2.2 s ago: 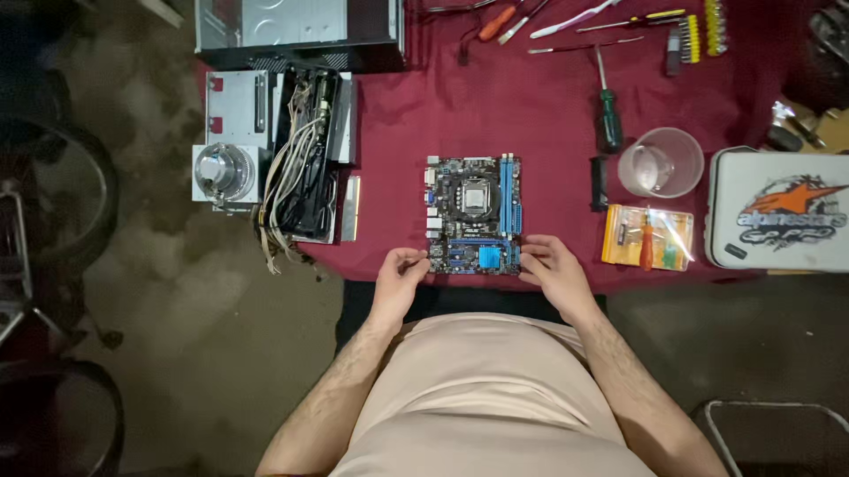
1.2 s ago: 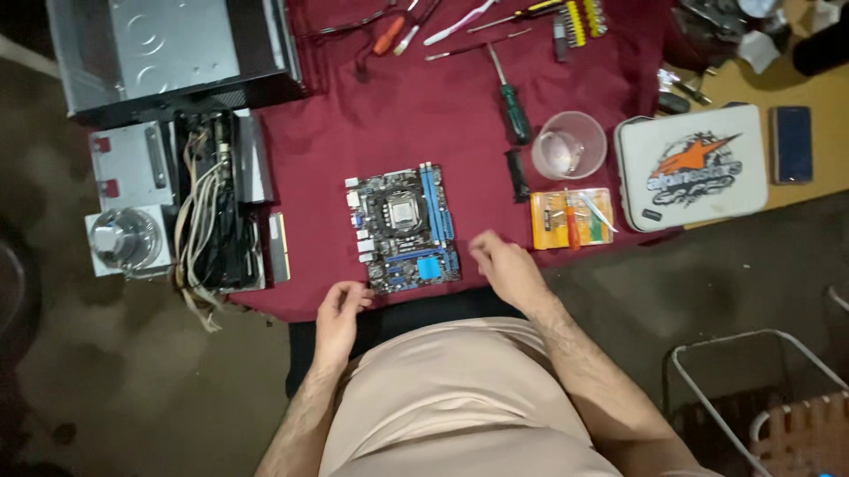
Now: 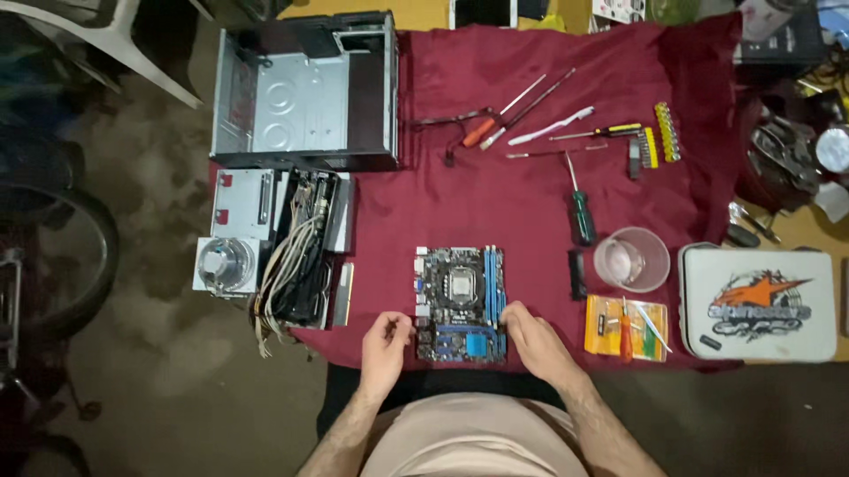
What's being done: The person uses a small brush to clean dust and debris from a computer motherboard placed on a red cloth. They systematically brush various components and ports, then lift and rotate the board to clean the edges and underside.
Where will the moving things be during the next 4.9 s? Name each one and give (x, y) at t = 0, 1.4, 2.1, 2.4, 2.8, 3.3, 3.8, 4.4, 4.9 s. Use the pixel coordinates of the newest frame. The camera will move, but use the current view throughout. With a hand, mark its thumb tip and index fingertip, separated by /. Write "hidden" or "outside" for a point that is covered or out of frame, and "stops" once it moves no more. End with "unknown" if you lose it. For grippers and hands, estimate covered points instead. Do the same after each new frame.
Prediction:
thin dark-handled paintbrush: (528, 109) hidden (489, 190) (493, 190) (482, 207) (494, 316) (500, 309) (533, 279) (533, 276)
pink and white toothbrush: (550, 127) (550, 127) (550, 127) (551, 127) (533, 155) (513, 298) (519, 325) (546, 280) (540, 269)
left hand: (406, 319)/(409, 322) (456, 204)/(464, 164) (487, 196)/(491, 193) (493, 190)/(496, 188) (483, 205)/(488, 202) (492, 306)/(499, 303) (508, 320)/(507, 312) (449, 347)/(452, 342) (423, 318)/(412, 311)
right hand: (513, 318)/(503, 322) (456, 202)/(448, 198) (508, 152)/(506, 147) (514, 150)/(512, 145) (500, 207)/(499, 203) (509, 341)/(504, 326) (512, 336)/(515, 334) (557, 292)/(562, 283) (541, 300)/(548, 296)

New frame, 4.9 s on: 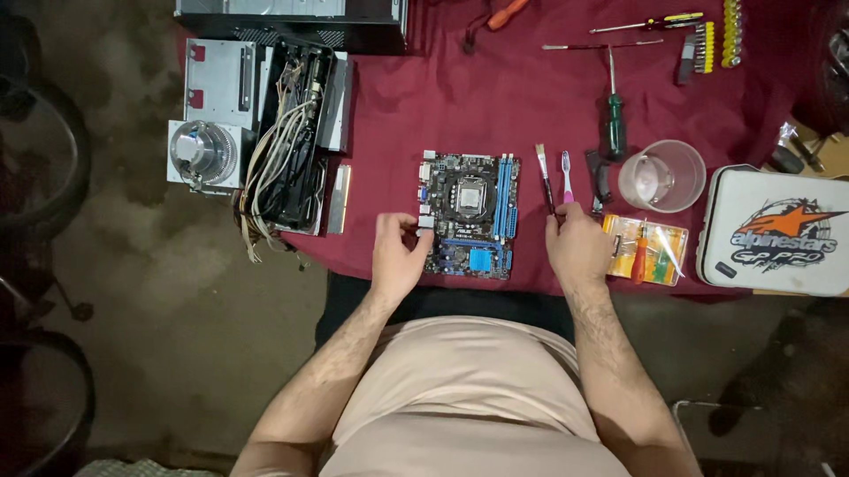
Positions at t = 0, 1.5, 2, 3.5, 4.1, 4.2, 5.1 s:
thin dark-handled paintbrush: (548, 193) (602, 206) (550, 211) (555, 172) (547, 172) (547, 173) (547, 217)
left hand: (426, 231)/(414, 223) (430, 238)/(415, 207) stops
right hand: (552, 220)/(561, 217) (585, 206)/(570, 212) (540, 212)/(531, 229) (525, 163)/(527, 166) (512, 173)/(517, 176) (510, 176)/(518, 177) (511, 223)/(519, 226)

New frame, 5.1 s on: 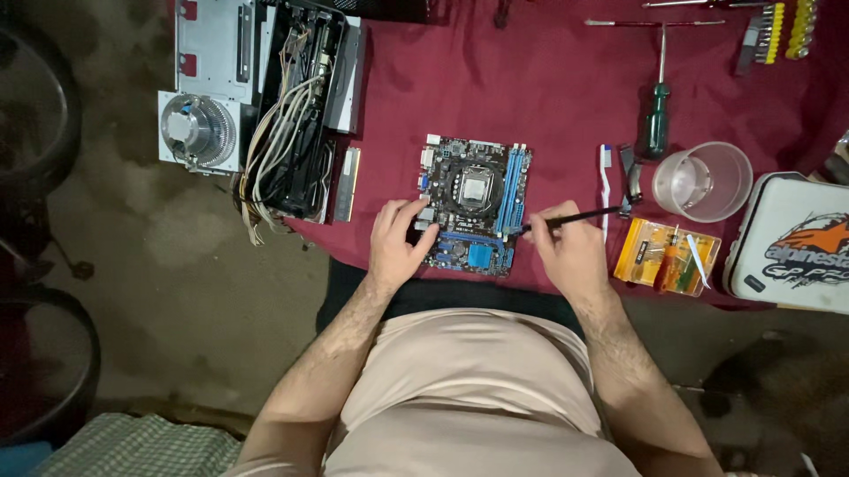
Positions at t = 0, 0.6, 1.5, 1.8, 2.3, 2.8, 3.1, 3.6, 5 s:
thin dark-handled paintbrush: (570, 219) (565, 199) (576, 175) (571, 179) (567, 179) (565, 212) (560, 216) (563, 192) (549, 188)
left hand: (435, 224)/(427, 202) (435, 225)/(428, 202) (435, 224)/(427, 203) (434, 224)/(427, 202) (435, 224)/(428, 203) (434, 225)/(427, 203) (434, 225)/(427, 204) (434, 224)/(427, 202) (450, 218)/(445, 192)
right hand: (531, 221)/(539, 225) (534, 188)/(542, 194) (538, 172)/(546, 180) (540, 167)/(544, 179) (529, 176)/(537, 184) (523, 205)/(527, 214) (525, 202)/(532, 208) (530, 179)/(536, 184) (530, 201)/(524, 203)

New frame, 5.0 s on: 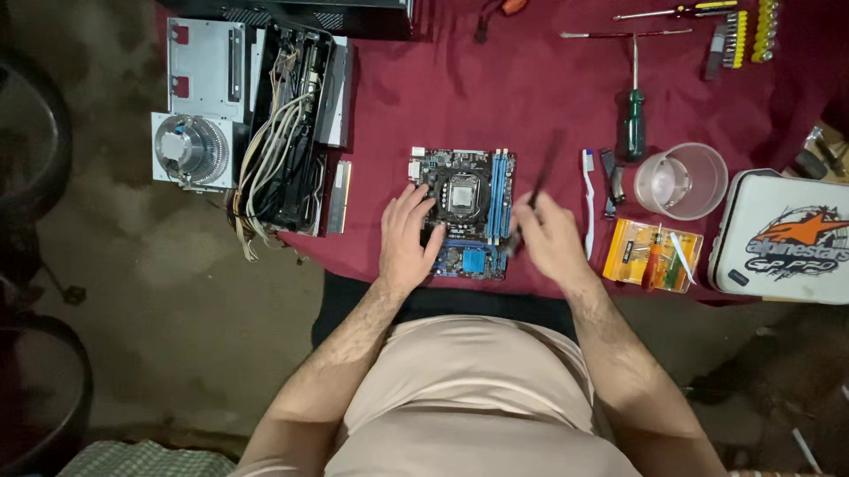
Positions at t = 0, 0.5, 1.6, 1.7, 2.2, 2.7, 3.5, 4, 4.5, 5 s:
thin dark-handled paintbrush: (535, 193) (554, 188) (554, 209) (552, 213) (551, 219) (551, 192) (558, 175) (562, 181) (553, 183) (542, 171)
left hand: (442, 226)/(435, 201) (430, 224)/(414, 193) (431, 233)/(417, 199) stops
right hand: (518, 207)/(512, 209) (523, 182)/(519, 180) (522, 205)/(519, 206) (517, 221)/(516, 219) (515, 219)/(513, 217) (515, 190)/(515, 191) (518, 177)/(519, 176) (530, 176)/(530, 177) (522, 170)/(523, 172) (511, 179)/(513, 177)

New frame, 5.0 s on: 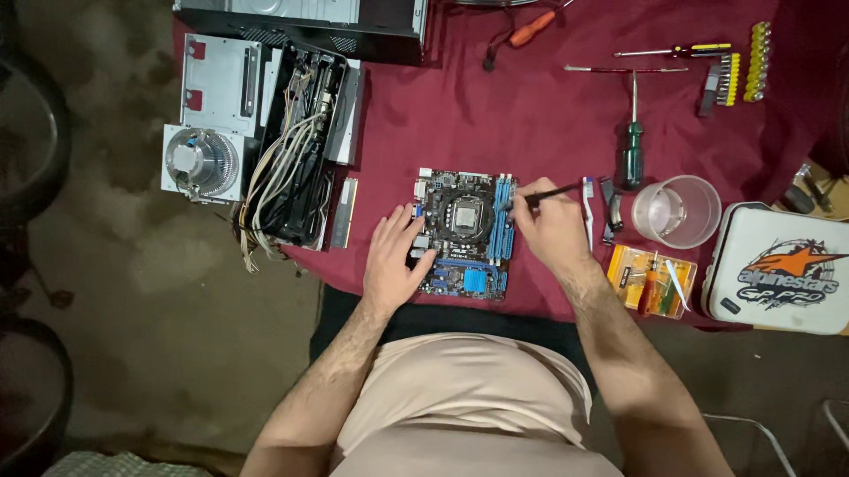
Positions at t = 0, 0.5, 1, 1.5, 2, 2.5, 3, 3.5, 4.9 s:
thin dark-handled paintbrush: (545, 195) (544, 232) (547, 237) (548, 212) (569, 183) (545, 138) (553, 133) (549, 142) (571, 234)
right hand: (515, 202)/(517, 200) (514, 241)/(517, 236) (517, 225)/(515, 226) (519, 198)/(519, 198) (533, 180)/(536, 179) (518, 155)/(519, 150) (518, 159)/(520, 153) (525, 159)/(526, 153) (544, 215)/(553, 217)

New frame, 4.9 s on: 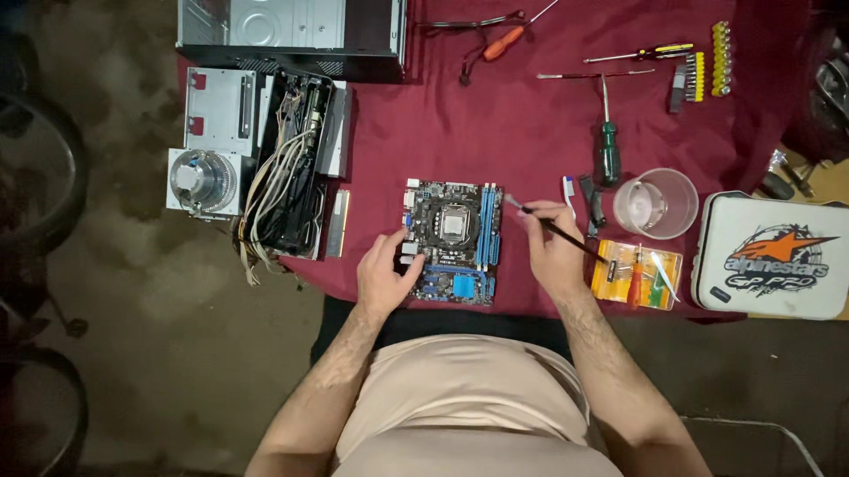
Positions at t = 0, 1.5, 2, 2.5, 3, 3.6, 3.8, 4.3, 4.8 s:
thin dark-handled paintbrush: (554, 229) (564, 222) (560, 217) (563, 218) (561, 245) (555, 262) (552, 260) (555, 260) (552, 241)
right hand: (527, 213)/(536, 215) (538, 214)/(544, 215) (528, 211)/(532, 214) (533, 213)/(538, 213) (524, 239)/(529, 242) (524, 248)/(528, 252) (522, 251)/(529, 252) (526, 255)/(531, 255) (511, 239)/(522, 235)

